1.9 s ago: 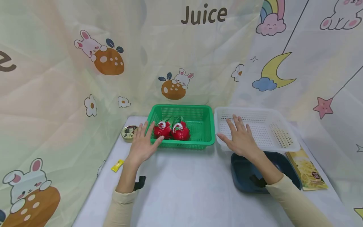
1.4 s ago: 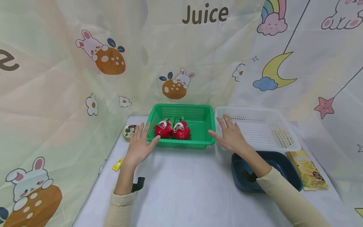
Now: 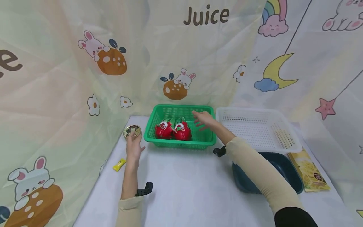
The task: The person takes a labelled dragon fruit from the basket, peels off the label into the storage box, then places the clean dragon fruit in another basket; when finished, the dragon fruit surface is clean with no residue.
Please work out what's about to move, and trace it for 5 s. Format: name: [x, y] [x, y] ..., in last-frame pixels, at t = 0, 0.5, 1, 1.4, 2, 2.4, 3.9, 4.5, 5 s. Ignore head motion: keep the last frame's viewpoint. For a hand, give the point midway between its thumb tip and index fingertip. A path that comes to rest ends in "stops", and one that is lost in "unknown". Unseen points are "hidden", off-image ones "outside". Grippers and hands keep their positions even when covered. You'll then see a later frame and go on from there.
red dragon fruit: [182, 131] [182, 131] [182, 131] [183, 131] [185, 130] [186, 130] [195, 125] [200, 131] [203, 141]
round red and white fruit label: [180, 127] [180, 127] [180, 127] [181, 127] [184, 127] [185, 126] [195, 120] [201, 128] [204, 138]
left hand: [137, 132] [142, 139] [141, 140] [138, 140] [139, 140] stops
right hand: [194, 115] [192, 119] [191, 124] [193, 124] [194, 126] [193, 124] [205, 118] [211, 124] [215, 132]

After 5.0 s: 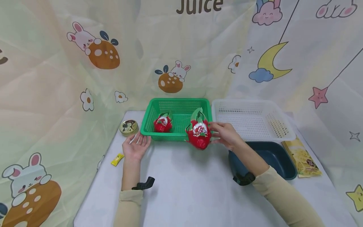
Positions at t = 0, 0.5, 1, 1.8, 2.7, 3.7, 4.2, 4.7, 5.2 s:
red dragon fruit: [199, 133] [200, 145] [200, 157] [200, 173] [200, 171] stops
round red and white fruit label: [200, 130] [201, 144] [200, 156] [200, 175] [200, 173] stops
left hand: [137, 133] [137, 133] [138, 134] [141, 136] [153, 138] [190, 150] [192, 150] stops
right hand: [211, 125] [211, 136] [211, 147] [211, 161] [212, 158] [209, 161] stops

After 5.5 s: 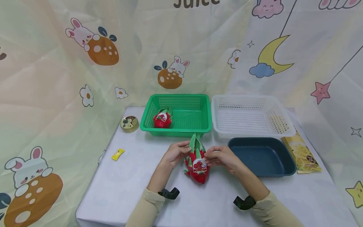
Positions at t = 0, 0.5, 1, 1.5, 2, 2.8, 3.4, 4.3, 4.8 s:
round red and white fruit label: [200, 166] [198, 166] [197, 164] [195, 165] [195, 165] [196, 162] [196, 160] [202, 153] [214, 152]
right hand: [207, 156] [205, 158] [203, 158] [202, 159] [202, 161] [202, 159] [203, 158] [210, 151] [221, 149]

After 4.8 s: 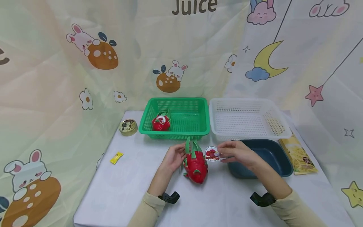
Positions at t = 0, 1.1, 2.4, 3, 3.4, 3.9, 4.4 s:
round red and white fruit label: [212, 154] [234, 150] [237, 158] [238, 162] stops
right hand: [219, 151] [241, 148] [241, 153] [243, 157] [243, 157] stops

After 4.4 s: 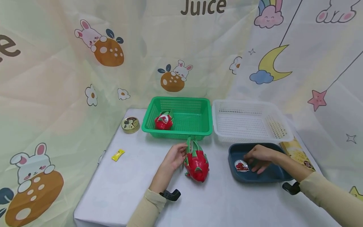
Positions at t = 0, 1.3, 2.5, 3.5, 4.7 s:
red dragon fruit: [197, 163] [197, 164] [197, 166] [204, 168] [227, 141]
left hand: [189, 145] [190, 145] [188, 145] [189, 141] [199, 139]
right hand: [248, 160] [219, 150] [206, 160] [214, 161] [241, 137]

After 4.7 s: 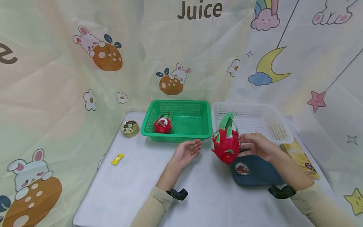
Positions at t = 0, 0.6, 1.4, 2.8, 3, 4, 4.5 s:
red dragon fruit: [226, 144] [230, 127] [229, 120] [227, 127] [229, 128] [227, 129] [227, 129]
left hand: [198, 141] [207, 142] [213, 137] [214, 138] [214, 138] [212, 140] [197, 141]
right hand: [240, 140] [244, 124] [240, 114] [235, 119] [236, 120] [237, 113] [223, 108]

